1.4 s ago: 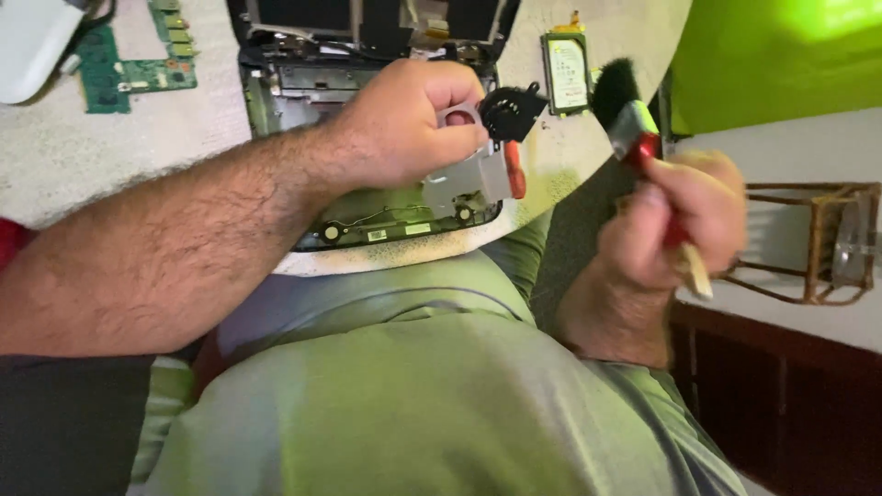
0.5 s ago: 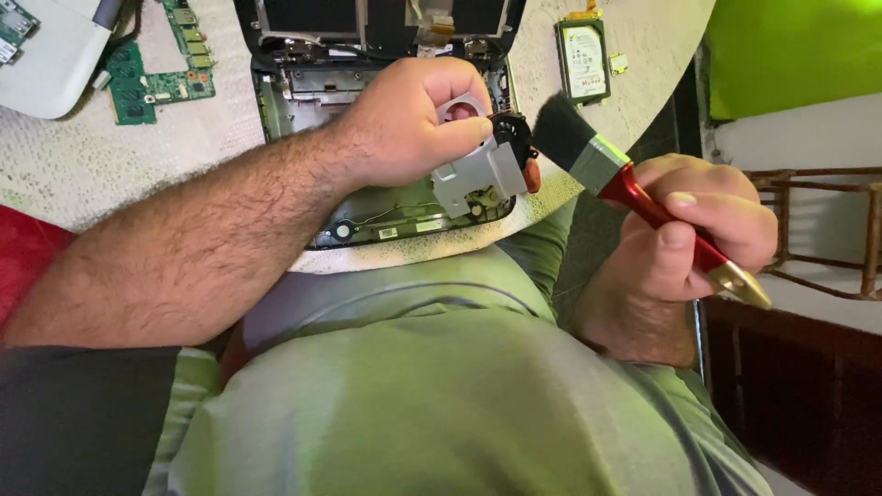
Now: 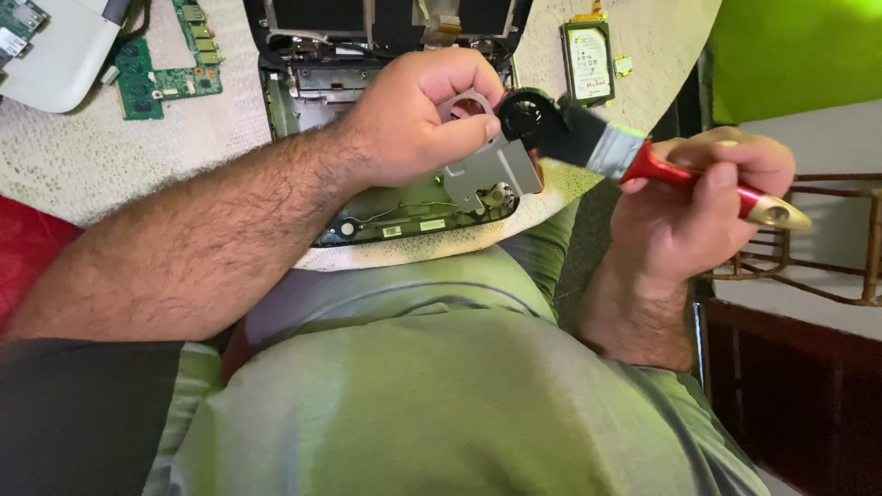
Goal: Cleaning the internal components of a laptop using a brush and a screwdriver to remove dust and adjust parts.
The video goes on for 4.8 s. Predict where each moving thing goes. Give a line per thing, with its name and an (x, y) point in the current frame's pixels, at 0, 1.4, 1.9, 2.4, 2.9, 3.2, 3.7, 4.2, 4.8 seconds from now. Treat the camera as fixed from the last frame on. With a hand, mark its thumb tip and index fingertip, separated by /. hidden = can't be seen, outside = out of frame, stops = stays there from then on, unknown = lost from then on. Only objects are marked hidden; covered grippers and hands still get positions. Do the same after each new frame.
red-handled paintbrush: (645, 163) (620, 191) (627, 116) (610, 92) (606, 88) (682, 139) (657, 175) (638, 163) (568, 186)
black laptop cooling fan with metal plate: (506, 149) (506, 157) (509, 162) (514, 177) (506, 182) (503, 156) (504, 156) (500, 164) (494, 179)
left hand: (493, 124)/(491, 116) (494, 138)/(484, 117) (495, 147)/(487, 125) (500, 168)/(498, 148) (498, 177)/(498, 172) (492, 144)/(461, 140) (490, 144)/(457, 137) (490, 154)/(462, 146) (481, 157)/(463, 151)
right hand: (719, 165)/(720, 156) (676, 228)/(679, 216) (576, 181)/(612, 166) (550, 167)/(603, 144) (549, 163)/(601, 137) (715, 245)/(693, 154) (665, 209)/(674, 210) (631, 200)/(638, 212) (565, 227)/(571, 224)

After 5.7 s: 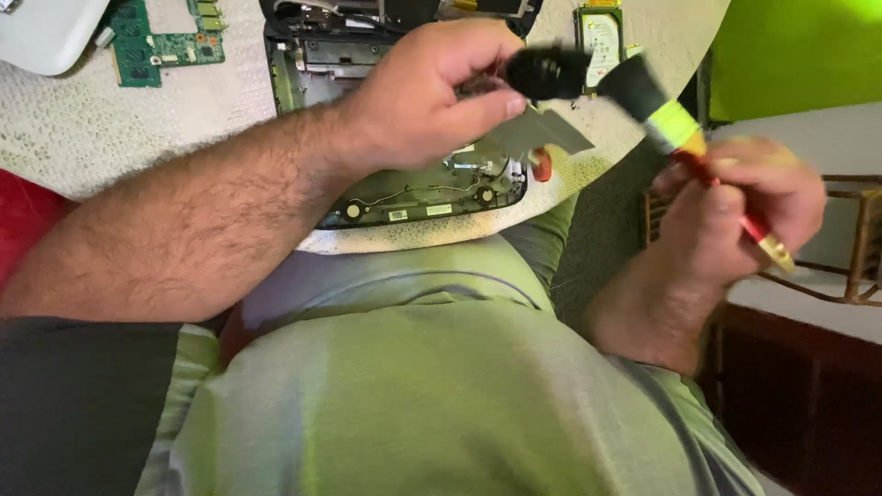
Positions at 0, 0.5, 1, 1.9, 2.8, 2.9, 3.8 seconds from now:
red-handled paintbrush: (690, 152) (660, 182) (699, 120) (678, 240) (688, 28) (668, 8) (652, 17)
black laptop cooling fan with metal plate: (542, 105) (537, 209) (547, 195) (547, 160) (524, 84) (520, 82) outside
left hand: (521, 105)/(518, 98) (530, 196)/(495, 164) (536, 196)/(484, 170) (515, 117)/(531, 126) (498, 80)/(502, 69) (494, 79)/(496, 68) outside
right hand: (720, 185)/(721, 175) (723, 219)/(705, 189) (728, 142)/(735, 150) (736, 260)/(709, 254) (665, 69)/(681, 34) (633, 72)/(652, 32) (552, 2)/outside

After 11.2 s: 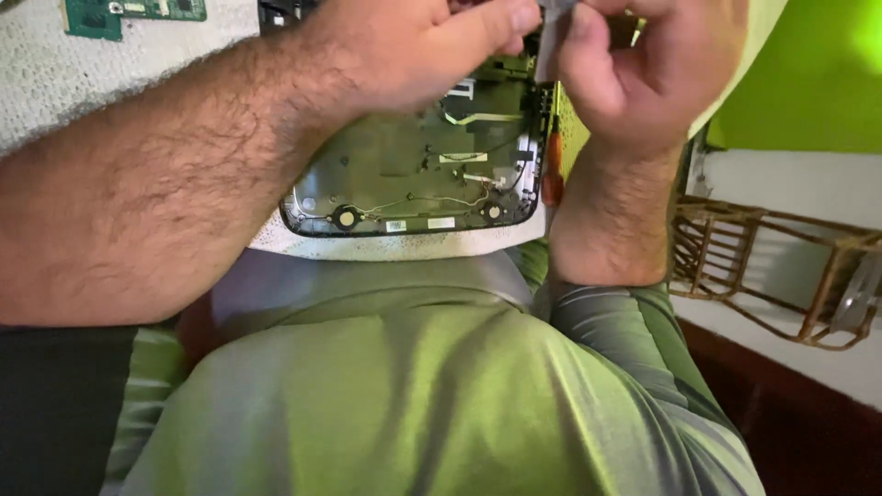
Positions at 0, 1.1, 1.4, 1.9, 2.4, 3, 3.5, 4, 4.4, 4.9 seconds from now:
black laptop cooling fan with metal plate: (551, 30) (551, 22) (544, 24) (544, 50) (522, 115) (511, 122) stops
left hand: (530, 14)/(511, 48) (534, 52)/(519, 26) (532, 55)/(535, 20) (532, 73)/(510, 62) (524, 92)/(545, 66) (524, 101)/(543, 71) (528, 104)/(547, 75) (525, 107)/(551, 78) (523, 109)/(548, 81) (519, 136)/(529, 101)
right hand: outside/(604, 14) (552, 27)/(589, 25) (556, 23)/(586, 28) (550, 46)/(572, 54) (524, 118)/(539, 103) (517, 117)/(513, 113) (510, 113)/(516, 113) (507, 122)/(525, 105) (509, 120)/(530, 121) (510, 139)/(537, 82)

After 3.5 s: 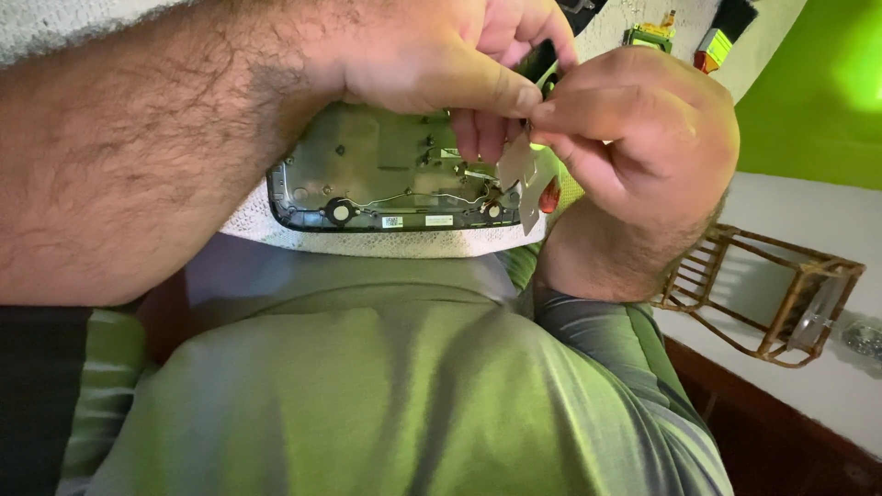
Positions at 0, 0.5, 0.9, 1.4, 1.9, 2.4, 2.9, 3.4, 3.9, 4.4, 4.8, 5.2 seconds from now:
black laptop cooling fan with metal plate: (531, 127) (534, 125) (535, 127) (532, 128) (552, 112) (556, 104) (597, 54) (592, 47) (595, 48) (606, 41) stops
left hand: (555, 113)/(572, 82) (552, 115)/(576, 86) (547, 117)/(573, 89) (537, 144)/(550, 107) (552, 138)/(572, 77) (556, 129)/(565, 77) (576, 44)/(544, 71) (583, 27)/(539, 64) (586, 30)/(553, 46) (598, 15)/(560, 44) (600, 13)/(553, 58) (599, 14)/(554, 56)
right hand: (535, 120)/(539, 120) (530, 129)/(551, 113) (531, 128)/(553, 131) (529, 147)/(562, 89) (545, 138)/(592, 25) (558, 132)/(610, 23) (549, 171)/(619, 53) (583, 98)/(608, 46) (586, 97)/(602, 45) (595, 93)/(609, 31) (603, 83)/(613, 25) (601, 86)/(609, 25)

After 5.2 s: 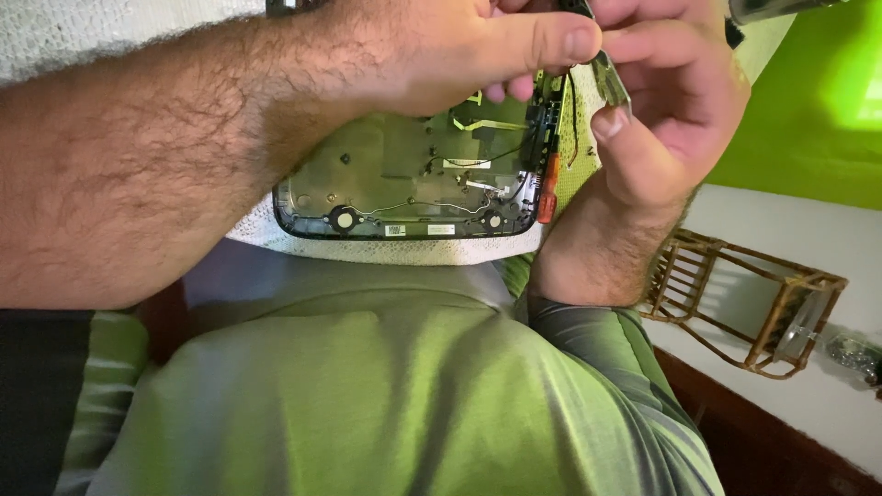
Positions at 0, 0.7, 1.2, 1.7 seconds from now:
black laptop cooling fan with metal plate: (604, 62) (593, 62) (550, 73) (573, 83)
left hand: (595, 38)/(552, 74) (587, 19)/(567, 55) (542, 32)/(525, 82) (544, 44)/(520, 93)
right hand: (597, 105)/(604, 48) (580, 93)/(593, 42) (558, 92)/(563, 48) (569, 135)/(589, 61)

